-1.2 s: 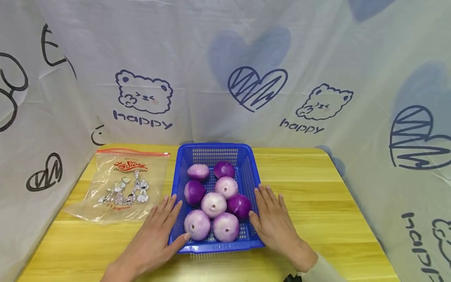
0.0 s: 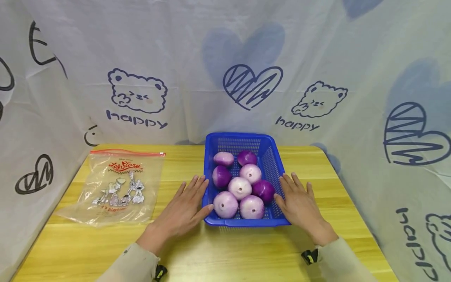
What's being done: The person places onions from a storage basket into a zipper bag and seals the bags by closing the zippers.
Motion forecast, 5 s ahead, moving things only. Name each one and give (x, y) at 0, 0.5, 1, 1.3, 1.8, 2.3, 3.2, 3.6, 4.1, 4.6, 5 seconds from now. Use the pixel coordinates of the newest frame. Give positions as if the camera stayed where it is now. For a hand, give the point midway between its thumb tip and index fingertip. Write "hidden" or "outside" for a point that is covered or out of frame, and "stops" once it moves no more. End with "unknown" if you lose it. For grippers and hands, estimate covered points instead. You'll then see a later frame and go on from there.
blue plastic basket: (245, 179) (266, 175) (286, 175) (291, 174) (303, 171) (306, 166) stops
clear zipper bag with red seal: (118, 187) (118, 187) (118, 187) (118, 187) (118, 187) (118, 187) (118, 187) (118, 185) (119, 186) (134, 186) (147, 190)
left hand: (209, 190) (231, 185) (245, 183) (251, 183) (249, 182) (235, 189) (170, 173) (143, 168) (135, 174) (151, 180) (166, 188)
right hand: (274, 184) (248, 188) (254, 191) (253, 192) (266, 185) (272, 181) (268, 177) stops

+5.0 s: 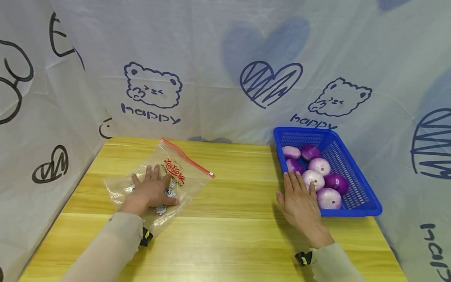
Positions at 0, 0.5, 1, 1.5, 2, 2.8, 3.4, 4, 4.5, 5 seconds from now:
clear zipper bag with red seal: (158, 186) (180, 189) (178, 196) (178, 197) (180, 200) (180, 199) (175, 198) (188, 196) (197, 192) (199, 196)
left hand: (176, 185) (189, 197) (196, 193) (206, 193) (210, 190) (220, 179) (213, 177) (214, 171) (202, 160) (215, 171)

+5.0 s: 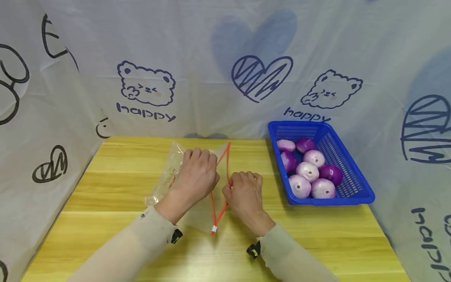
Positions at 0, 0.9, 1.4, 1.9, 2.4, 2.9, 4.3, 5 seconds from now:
clear zipper bag with red seal: (192, 188) (193, 190) (196, 190) (197, 190) (197, 190) (201, 188) (194, 187) (191, 187)
left hand: (209, 166) (201, 169) (201, 171) (203, 170) (203, 169) (200, 166) (205, 165) (204, 165)
right hand: (230, 184) (232, 186) (237, 186) (238, 183) (238, 181) (242, 180) (239, 175) (266, 162)

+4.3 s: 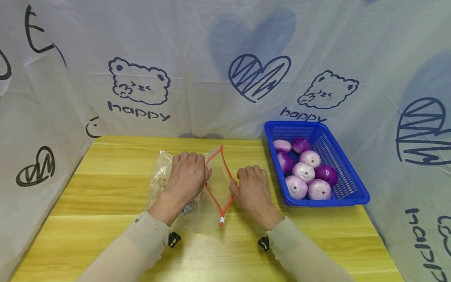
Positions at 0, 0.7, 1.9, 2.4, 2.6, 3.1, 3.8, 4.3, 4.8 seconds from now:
clear zipper bag with red seal: (190, 189) (187, 189) (184, 190) stops
dark purple peeled onion: (285, 161) (285, 161) (285, 161) (285, 161) (284, 161) (284, 160) (284, 158) (288, 154) (290, 148)
right hand: (235, 177) (264, 163) (291, 153) (283, 159) (283, 159) (279, 162) (279, 158) (285, 156) (287, 147)

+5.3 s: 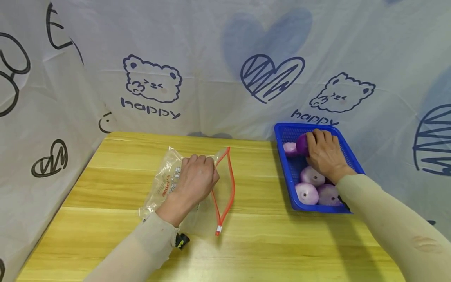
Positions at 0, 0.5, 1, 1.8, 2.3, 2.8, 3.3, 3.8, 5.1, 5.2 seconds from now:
clear zipper bag with red seal: (189, 191) (189, 191) (188, 190) (188, 189) (189, 186) (191, 185) (196, 183) (203, 184) (208, 183) (207, 183)
dark purple peeled onion: (305, 144) (305, 142) (304, 139) (292, 136) (272, 144) (250, 160) (237, 168) (238, 164) (216, 198) (216, 198)
left hand: (210, 170) (210, 170) (209, 169) (209, 167) (208, 165) (209, 162) (215, 161) (219, 161) (211, 158) (209, 158)
right hand: (303, 144) (304, 141) (303, 140) (290, 137) (272, 145) (251, 159) (236, 167) (234, 162) (236, 167) (238, 166)

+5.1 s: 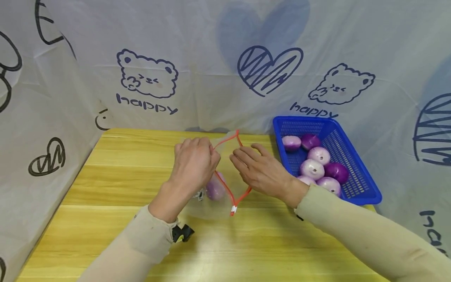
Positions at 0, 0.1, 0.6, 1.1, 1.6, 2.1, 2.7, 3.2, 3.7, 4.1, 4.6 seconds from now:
right hand: (234, 162) (236, 162) (244, 164) (243, 169) (251, 170) (250, 169) (252, 162) (269, 152) (293, 135) (296, 134) (292, 137)

